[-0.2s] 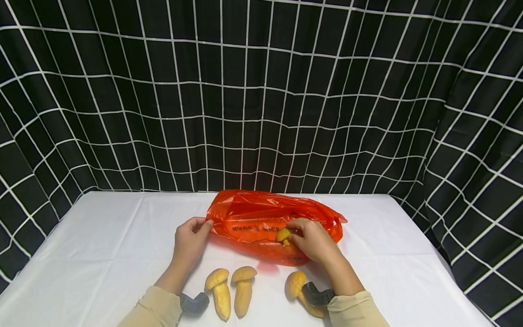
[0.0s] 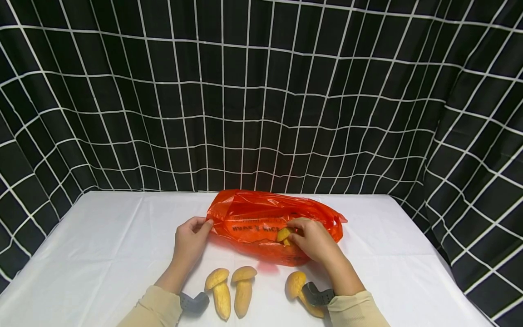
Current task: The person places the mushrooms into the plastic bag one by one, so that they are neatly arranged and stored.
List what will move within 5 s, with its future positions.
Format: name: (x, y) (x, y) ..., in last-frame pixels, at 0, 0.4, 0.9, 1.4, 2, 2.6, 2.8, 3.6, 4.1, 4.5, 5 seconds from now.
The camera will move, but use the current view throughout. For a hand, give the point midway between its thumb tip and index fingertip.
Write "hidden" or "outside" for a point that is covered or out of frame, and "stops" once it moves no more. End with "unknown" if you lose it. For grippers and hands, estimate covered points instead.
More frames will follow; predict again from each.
right hand: (296, 224) (296, 221) (282, 222) (268, 236) (259, 252) (260, 260) (259, 263) stops

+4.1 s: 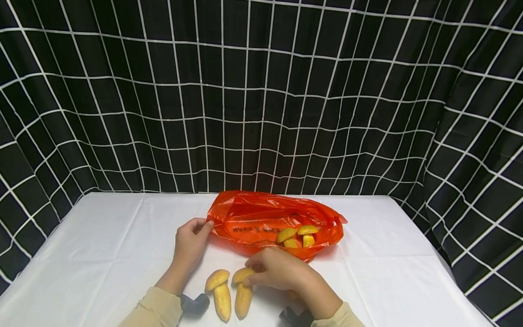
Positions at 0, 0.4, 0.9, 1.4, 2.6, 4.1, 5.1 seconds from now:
yellow mushroom: (244, 292) (243, 292) (244, 292) (244, 292) (244, 281) (250, 249) (259, 233)
right hand: (258, 266) (258, 266) (258, 266) (258, 265) (258, 257) (266, 228) (277, 215)

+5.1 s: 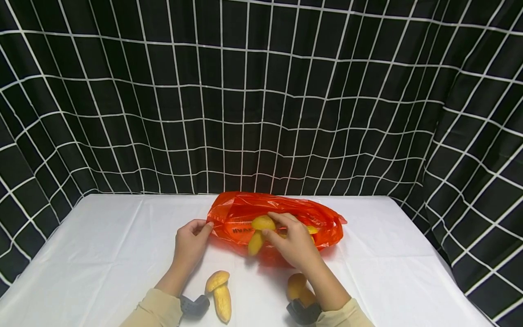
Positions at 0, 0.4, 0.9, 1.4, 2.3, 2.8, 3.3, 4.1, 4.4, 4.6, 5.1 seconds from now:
yellow mushroom: (259, 234) (267, 228) (276, 226) (275, 230) (275, 232) (274, 234) (273, 236) stops
right hand: (276, 216) (285, 212) (292, 210) (290, 214) (289, 218) (286, 219) (285, 223) stops

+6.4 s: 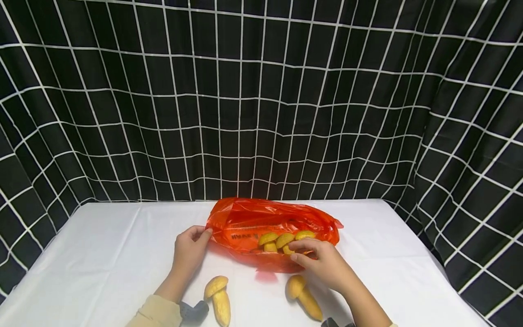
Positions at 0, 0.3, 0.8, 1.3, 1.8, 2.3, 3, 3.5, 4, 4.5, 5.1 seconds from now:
right hand: (298, 243) (300, 258) (303, 267) (303, 270) (301, 274) (300, 275) (299, 275) (299, 275) (299, 275) (298, 274) (298, 269)

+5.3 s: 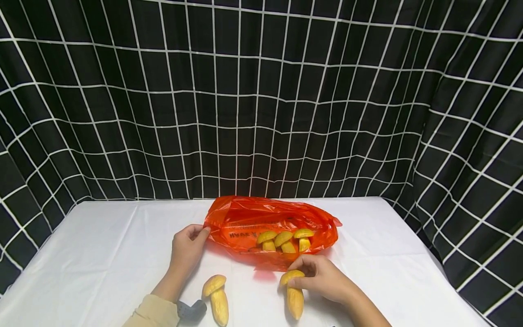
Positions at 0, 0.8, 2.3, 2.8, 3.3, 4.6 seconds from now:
yellow mushroom: (294, 292) (295, 277) (274, 233) (264, 221) (259, 226) (251, 238)
right hand: (297, 266) (301, 251) (286, 213) (278, 203) (273, 208) (261, 223)

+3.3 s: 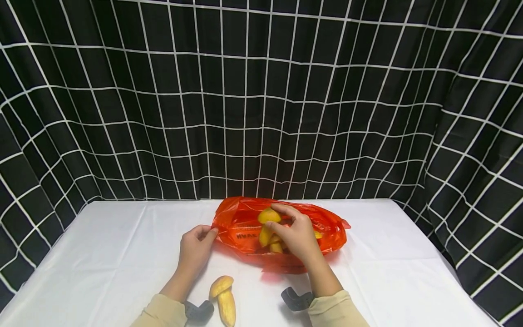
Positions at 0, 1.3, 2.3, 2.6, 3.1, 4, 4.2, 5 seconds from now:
yellow mushroom: (266, 227) (258, 239) stops
right hand: (280, 209) (268, 224) stops

